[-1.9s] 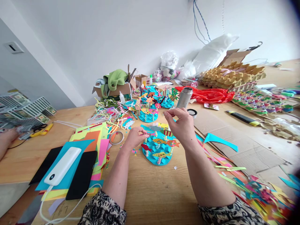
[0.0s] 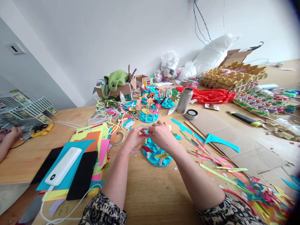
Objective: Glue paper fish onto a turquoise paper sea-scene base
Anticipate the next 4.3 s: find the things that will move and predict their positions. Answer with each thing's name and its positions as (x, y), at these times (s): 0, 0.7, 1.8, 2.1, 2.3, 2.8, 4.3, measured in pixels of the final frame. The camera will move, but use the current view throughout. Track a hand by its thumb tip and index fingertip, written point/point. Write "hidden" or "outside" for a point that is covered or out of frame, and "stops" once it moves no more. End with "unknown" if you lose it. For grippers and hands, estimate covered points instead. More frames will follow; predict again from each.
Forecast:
white glue bottle with nozzle: (172, 110) (172, 110) (172, 110) (172, 110) (172, 110) hidden (190, 170)
left hand: (145, 137)/(149, 129) (146, 137)/(149, 129) (147, 138)/(148, 127) (147, 133)/(144, 121) (141, 124)/(139, 118) (133, 118)/(132, 113) (140, 124)/(133, 112)
right hand: (149, 134)/(149, 135) (150, 134)/(150, 137) (186, 106)/(181, 107) (205, 101)/(199, 100) (196, 102)/(192, 103) (186, 113)/(181, 112) (198, 188)/(188, 183)

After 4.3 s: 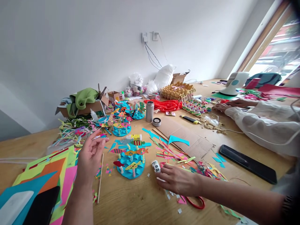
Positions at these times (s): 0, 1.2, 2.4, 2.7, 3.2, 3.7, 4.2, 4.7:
turquoise sea-scene base with paper fish: (130, 163) (130, 163) (130, 163) (130, 163) (130, 163) (131, 162) (132, 161) (136, 140)
left hand: (105, 140)/(99, 130) (103, 141)/(95, 131) (99, 141)/(91, 131) (100, 147)/(98, 141) (109, 165)/(111, 164) (116, 173)/(116, 170) (114, 171)/(115, 169) (123, 151)/(123, 148)
right hand: (164, 186)/(157, 185) (165, 142)/(161, 143) (155, 134)/(154, 136) (160, 146)/(160, 148) (152, 160)/(150, 162) (148, 159)/(145, 164) (147, 157)/(145, 160) (147, 140)/(146, 137)

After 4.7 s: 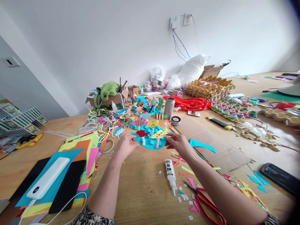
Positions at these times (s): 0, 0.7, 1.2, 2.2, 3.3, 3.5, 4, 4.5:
turquoise sea-scene base with paper fish: (151, 135) (162, 119) (159, 119) (160, 123) (161, 126) stops
yellow and white glue stick: (150, 133) (150, 133) (152, 133) (150, 140) (148, 151) stops
long turquoise paper strip: hidden (157, 141) (157, 141) (156, 146) (154, 150) stops
left hand: (138, 144)/(138, 140) (146, 141)/(145, 137) (151, 136)/(152, 129) (148, 143)/(151, 139) (156, 143)/(154, 140) (151, 138)/(147, 137) (143, 134)/(139, 131) (140, 132)/(137, 132)
right hand: (163, 137)/(162, 135) (170, 123)/(171, 120) (167, 124)/(168, 121) (168, 126)/(169, 124) (168, 128)/(170, 126) (168, 130)/(169, 127) (168, 130)/(166, 128) (169, 129)/(169, 127)

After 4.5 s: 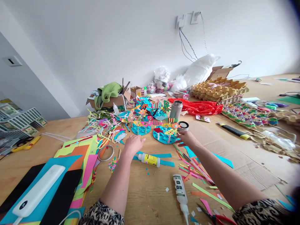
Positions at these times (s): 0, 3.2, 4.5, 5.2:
right hand: (175, 135)/(175, 134) (136, 120)/(137, 118) (141, 116)/(140, 117) (155, 123)/(154, 125)

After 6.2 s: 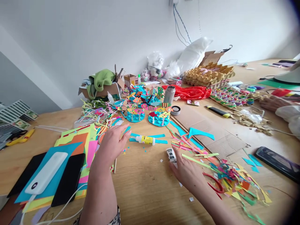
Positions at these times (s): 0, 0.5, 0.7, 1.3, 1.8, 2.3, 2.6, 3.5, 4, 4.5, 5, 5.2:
white glue bottle with nozzle: (172, 159) (156, 165) (157, 164) (158, 169) stops
yellow and white glue stick: (146, 140) (146, 140) (146, 140) (144, 140) (145, 129) stops
long turquoise paper strip: (153, 141) (153, 141) (153, 141) (153, 141) (153, 141) (153, 141) (153, 141) (141, 141) (146, 142) stops
left hand: (129, 131)/(130, 125) (125, 132)/(126, 125) (123, 132)/(124, 125) (120, 131)/(121, 125) (121, 130)/(121, 124) (123, 130)/(123, 124) (123, 130)/(123, 124) (125, 131)/(125, 125) (128, 133)/(128, 126) (138, 158)/(140, 148) (137, 160)/(140, 150) (136, 161)/(139, 152)
right hand: (171, 161)/(173, 148) (156, 171)/(155, 156) (154, 170)/(156, 153) (148, 145)/(147, 140) (149, 132)/(148, 127) (149, 131)/(147, 124) (147, 138)/(144, 140) (153, 143)/(149, 143) (190, 169)/(186, 160) (190, 198)/(184, 188) (205, 198)/(202, 189) (196, 199)/(197, 190)

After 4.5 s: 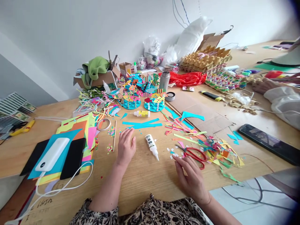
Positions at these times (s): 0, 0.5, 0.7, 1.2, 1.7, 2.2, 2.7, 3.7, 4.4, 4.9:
red-handled scissors: (191, 154) (191, 154) (191, 154) (191, 154) (191, 155) (167, 132) (160, 129) stops
small white and pink paper scraps: (174, 154) (174, 154) (174, 154) (174, 154) (174, 154) (174, 154) (180, 160) (189, 156) (200, 161) hidden
left hand: (134, 137)/(135, 129) (133, 139)/(135, 131) (132, 140)/(135, 132) (130, 141)/(132, 133) (128, 140)/(131, 133) (128, 140)/(131, 133) (130, 140)/(133, 133) stops
right hand: (177, 165)/(172, 157) (190, 164)/(188, 157) (183, 166)/(184, 159) (197, 161)/(195, 155) (198, 156)/(194, 155) (166, 131)/(165, 131) (161, 140)/(153, 138) (177, 171)/(178, 150) (178, 192)/(174, 162) (186, 155)/(190, 145)

